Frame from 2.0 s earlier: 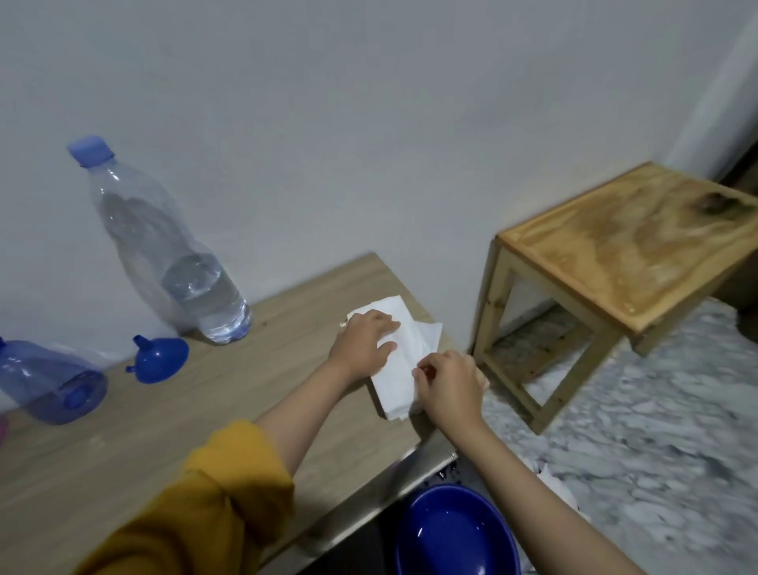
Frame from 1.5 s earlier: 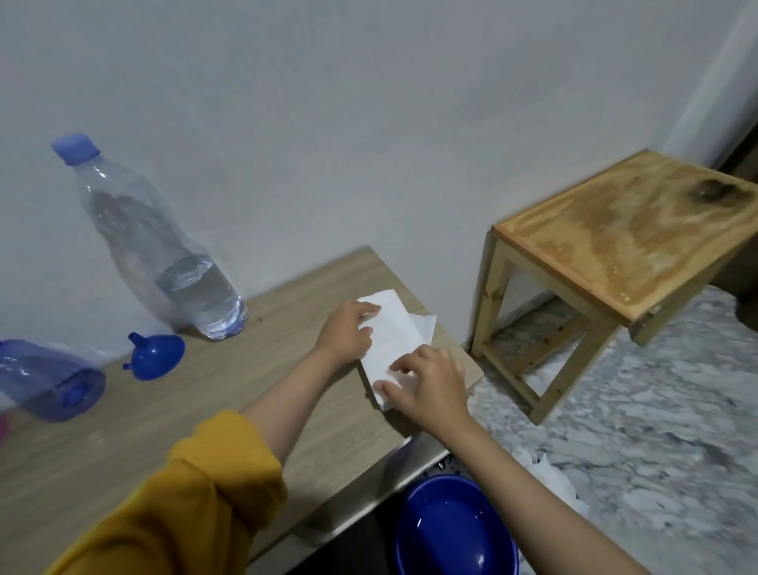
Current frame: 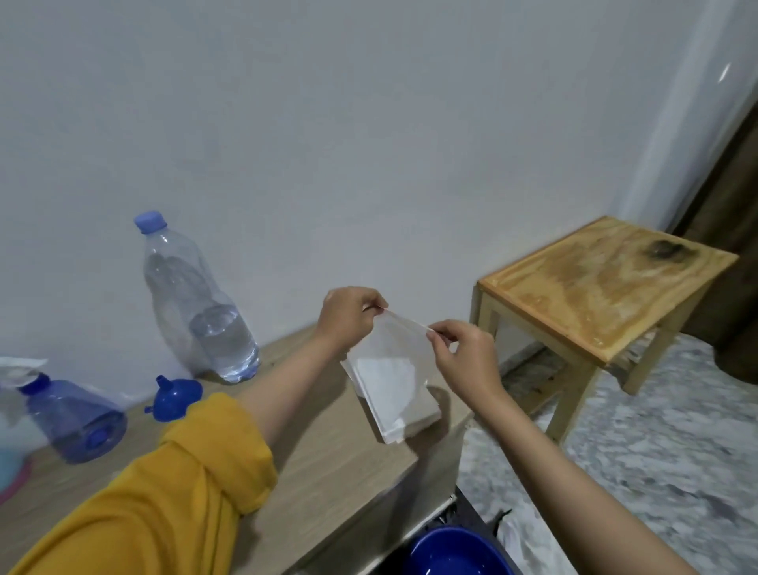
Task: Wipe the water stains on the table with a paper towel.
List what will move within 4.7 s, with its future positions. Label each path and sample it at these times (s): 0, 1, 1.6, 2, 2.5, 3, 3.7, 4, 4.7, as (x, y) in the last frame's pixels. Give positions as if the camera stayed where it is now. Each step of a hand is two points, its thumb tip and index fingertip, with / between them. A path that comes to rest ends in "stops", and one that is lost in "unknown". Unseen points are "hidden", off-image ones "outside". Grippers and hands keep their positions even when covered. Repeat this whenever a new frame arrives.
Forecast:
white paper towel sheet: (393, 359) (375, 337) (400, 326) (410, 295) (296, 299) outside outside outside outside
left hand: (375, 309)/(386, 308) (315, 280)/(329, 279) (347, 268)/(363, 265) (350, 237)/(366, 235) (248, 295)/(261, 293) outside outside outside outside
right hand: (430, 331)/(426, 334) (396, 283)/(391, 279) (436, 268)/(429, 263) (442, 240)/(435, 236) (300, 329)/(297, 323) outside outside outside outside

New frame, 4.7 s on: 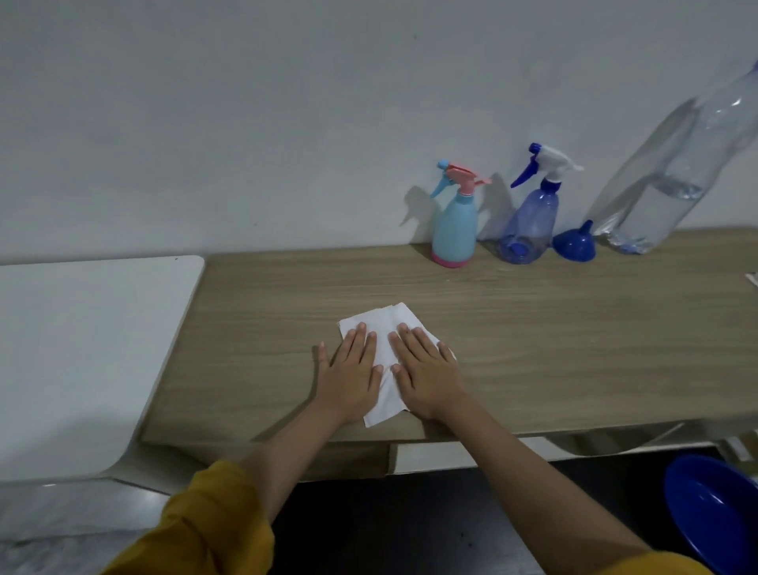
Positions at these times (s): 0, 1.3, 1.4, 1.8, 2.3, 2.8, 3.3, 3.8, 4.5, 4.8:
white paper towel sheet: (386, 356) (635, 330) (644, 336) (658, 359) (564, 383) (438, 385) (340, 366) (422, 327) (667, 348) (723, 368)
left hand: (382, 361)/(372, 329) (638, 337)/(624, 307) (646, 341)/(631, 311) (654, 376)/(645, 343) (549, 404)/(550, 367) (426, 412)/(426, 373) (329, 389)/(325, 355) (418, 341)/(412, 311) (670, 366)/(647, 333) (729, 387)/(704, 352)
right hand: (395, 360)/(394, 328) (651, 337)/(641, 309) (661, 344)/(655, 315) (668, 372)/(669, 343) (569, 397)/(572, 366) (437, 404)/(441, 365) (342, 384)/(339, 348) (433, 337)/(432, 308) (691, 360)/(673, 328) (747, 384)/(723, 354)

